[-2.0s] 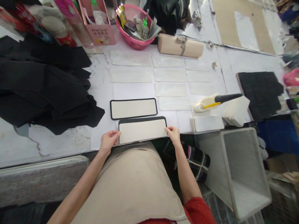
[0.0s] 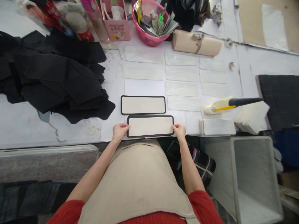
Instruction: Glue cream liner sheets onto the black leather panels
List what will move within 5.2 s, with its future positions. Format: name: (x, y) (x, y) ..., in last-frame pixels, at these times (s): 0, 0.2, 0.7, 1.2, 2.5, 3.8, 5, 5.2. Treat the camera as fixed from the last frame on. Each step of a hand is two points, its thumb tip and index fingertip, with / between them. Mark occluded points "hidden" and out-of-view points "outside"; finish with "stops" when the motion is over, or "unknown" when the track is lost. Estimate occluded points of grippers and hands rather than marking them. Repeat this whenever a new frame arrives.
left hand: (131, 126)/(129, 127) (131, 126)/(129, 127) (131, 126)/(129, 127) (131, 126)/(129, 127) (130, 126)/(128, 128) (144, 131)/(145, 119) (130, 129)/(130, 123) (129, 128)/(128, 124)
right hand: (173, 126)/(172, 127) (174, 126)/(173, 127) (173, 127)/(173, 127) (173, 126)/(173, 127) (175, 126)/(177, 126) (158, 125)/(162, 116) (170, 128)/(174, 124) (171, 129)/(174, 124)

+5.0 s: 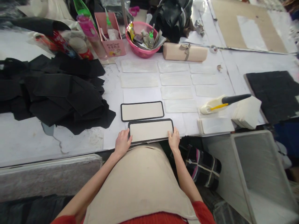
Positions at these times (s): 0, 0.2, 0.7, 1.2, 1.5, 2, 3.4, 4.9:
cream liner sheet: (151, 131) (151, 130) (148, 126) (141, 111) stops
black leather panel: (151, 131) (151, 130) (148, 126) (141, 111) stops
cream liner sheet: (139, 80) (139, 80) (139, 80) (139, 80) (139, 80) (139, 80) (139, 80) (160, 117)
left hand: (131, 135)/(130, 130) (129, 134)/(129, 131) (125, 126)/(123, 126) (121, 110)/(119, 111) (120, 111)/(119, 111) (135, 113)/(135, 114) (130, 130)/(132, 131) (135, 120)/(134, 120)
right hand: (170, 131)/(173, 127) (170, 131)/(173, 127) (169, 124)/(172, 121) (162, 111)/(162, 108) (161, 111)/(162, 108) (151, 113)/(150, 112) (157, 79)/(157, 80) (197, 119)/(201, 118)

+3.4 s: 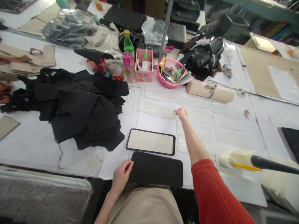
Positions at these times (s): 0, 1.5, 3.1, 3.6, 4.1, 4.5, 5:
cream liner sheet: (157, 109) (174, 179) (154, 170) stops
left hand: (132, 164)/(134, 165) (142, 161)/(141, 158) (134, 171)/(130, 170) (134, 169)/(130, 169) (134, 167)/(131, 167) stops
right hand: (176, 112)/(175, 113) (228, 209)/(233, 207) (181, 175)/(180, 175) (181, 174)/(179, 174) stops

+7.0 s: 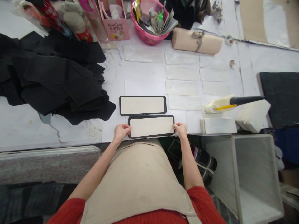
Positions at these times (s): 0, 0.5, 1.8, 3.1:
cream liner sheet: (152, 126) (153, 126) (153, 126) (144, 105)
black leather panel: (151, 126) (151, 126) (151, 126) (144, 105)
left hand: (132, 127)/(130, 128) (130, 127)/(128, 128) (141, 130)/(142, 120) (121, 101)/(119, 101)
right hand: (174, 125)/(174, 126) (178, 123)/(177, 123) (171, 123)/(176, 117) (166, 106)/(167, 103)

